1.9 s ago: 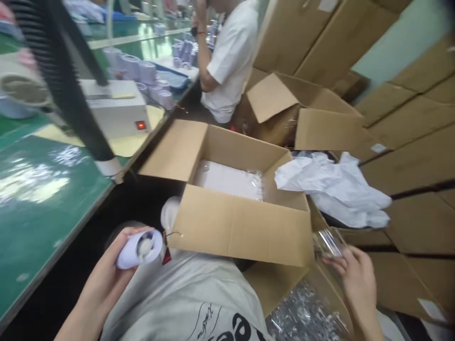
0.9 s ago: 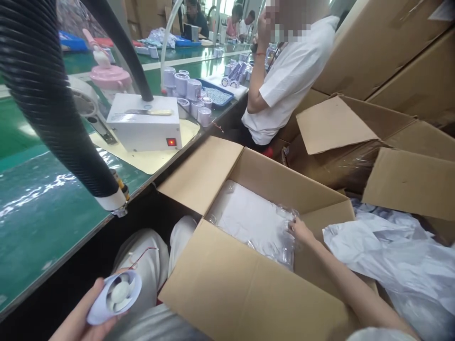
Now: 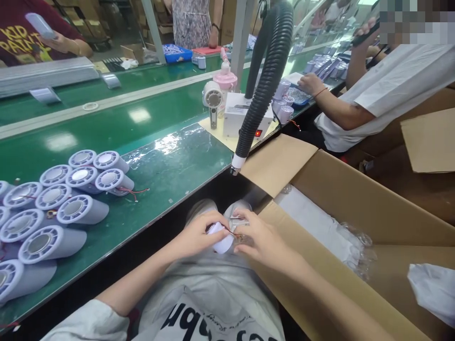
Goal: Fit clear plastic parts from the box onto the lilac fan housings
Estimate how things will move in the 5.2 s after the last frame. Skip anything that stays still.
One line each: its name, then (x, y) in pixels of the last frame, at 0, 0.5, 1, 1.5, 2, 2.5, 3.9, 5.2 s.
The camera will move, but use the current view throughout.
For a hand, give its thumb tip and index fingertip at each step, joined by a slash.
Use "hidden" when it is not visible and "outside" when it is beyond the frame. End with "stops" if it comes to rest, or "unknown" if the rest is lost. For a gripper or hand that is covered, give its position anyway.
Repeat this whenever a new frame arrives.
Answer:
lilac fan housing: (220, 238) (227, 235) (226, 241) (227, 246) (227, 247) (228, 249) hidden (143, 117)
clear plastic sleeve: (240, 230) (240, 234) (233, 241) (231, 246) (230, 248) (231, 249) hidden (143, 117)
lilac fan housing: (114, 182) (114, 182) (114, 182) (114, 182) (114, 182) (114, 182) hidden (164, 204)
clear plastic sleeve: hidden hidden hidden hidden hidden hidden (367, 237) (261, 234)
left hand: (231, 233)/(231, 232) (231, 256)/(236, 219) (224, 264)/(230, 218) (222, 274)/(232, 224) (220, 275)/(232, 228) (222, 276)/(232, 231) unknown
right hand: (234, 246)/(233, 240) (242, 225)/(246, 238) (239, 259)/(234, 230) (241, 253)/(235, 230) (242, 236)/(236, 232) (241, 222)/(231, 252) (353, 222)/(354, 222) (260, 236)/(248, 218)

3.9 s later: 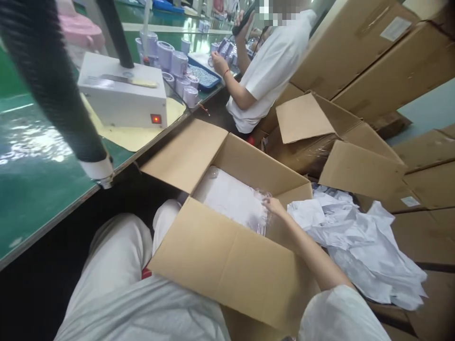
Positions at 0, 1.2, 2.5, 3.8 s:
clear plastic sleeve: (264, 203) outside hidden hidden
right hand: (255, 194)/(256, 193) (154, 269)/(125, 257) (109, 272)/(132, 286) (116, 306)/(124, 274)

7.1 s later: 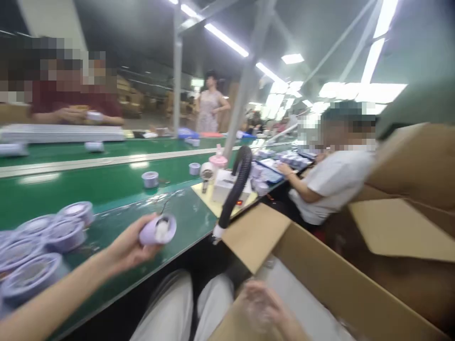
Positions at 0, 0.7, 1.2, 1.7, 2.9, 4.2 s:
lilac fan housing: (158, 230) (190, 296) (199, 308) (206, 314) (207, 334) (205, 331)
clear plastic sleeve: hidden (236, 287) (221, 306) (224, 314) (213, 335) (209, 332)
left hand: (165, 217)/(168, 228) (201, 270)/(202, 284) (208, 303)/(210, 295) outside/(214, 290) outside/(215, 305) outside/(211, 300)

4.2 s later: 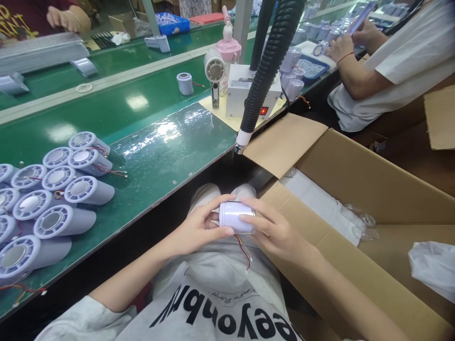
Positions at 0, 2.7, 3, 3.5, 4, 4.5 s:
lilac fan housing: (236, 217) (161, 90) stops
clear plastic sleeve: (239, 217) (161, 90) stops
lilac fan housing: (90, 162) (164, 176) (217, 217) (224, 214) (234, 212) (235, 214)
clear plastic sleeve: hidden (262, 203) (241, 199) (243, 205) (247, 208) (242, 214)
left hand: (234, 233)/(238, 197) (158, 166)/(168, 169) (223, 201)/(227, 207) (229, 204)/(233, 206) (236, 229)/(240, 195) (234, 237)/(241, 194)
right hand: (248, 237)/(245, 211) (259, 215)/(247, 196) (237, 211)/(230, 201) (241, 219)/(238, 213) (251, 205)/(250, 212) (249, 230)/(245, 206)

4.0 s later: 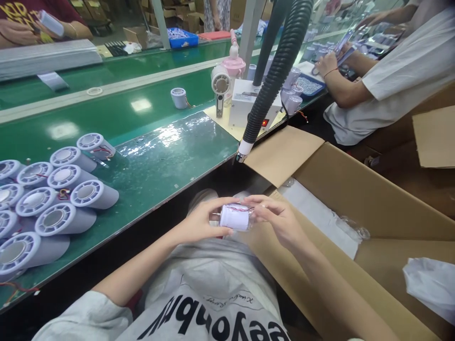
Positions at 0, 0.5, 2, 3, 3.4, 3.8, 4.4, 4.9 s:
lilac fan housing: (234, 218) (235, 219) (237, 225) (242, 179) (239, 183) (238, 216) (236, 229) (235, 240)
clear plastic sleeve: (247, 214) (241, 220) (241, 226) (244, 180) (241, 183) (240, 216) (237, 229) (238, 240)
left hand: (235, 234)/(240, 202) (233, 242)/(242, 200) (230, 250)/(242, 208) (242, 177)/(241, 168) (235, 194)/(235, 170) (234, 232)/(237, 198) (230, 249)/(238, 206) (229, 243)/(237, 218)
right hand: (251, 211)/(249, 219) (247, 236)/(245, 213) (249, 204)/(235, 230) (250, 189)/(249, 177) (247, 192)/(243, 177) (246, 236)/(245, 207) (244, 246)/(239, 220) (248, 265)/(247, 230)

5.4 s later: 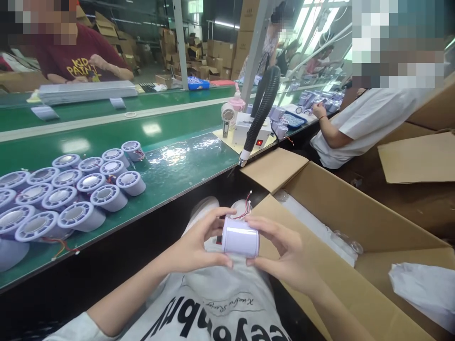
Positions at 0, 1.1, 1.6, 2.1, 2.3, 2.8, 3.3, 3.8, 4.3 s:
lilac fan housing: (240, 237) (192, 118) stops
clear plastic sleeve: (242, 237) (192, 118) stops
lilac fan housing: (132, 151) (132, 151) (134, 153) (204, 196) (211, 209) (219, 198) (223, 196) (224, 199) (225, 199)
left hand: (236, 268)/(239, 213) (176, 120)/(169, 116) (135, 158)/(142, 148) (204, 174)/(208, 189) (221, 194)/(222, 204) (227, 205)/(226, 190) (223, 203)/(225, 187) (223, 211)/(228, 185) (223, 213)/(228, 185)

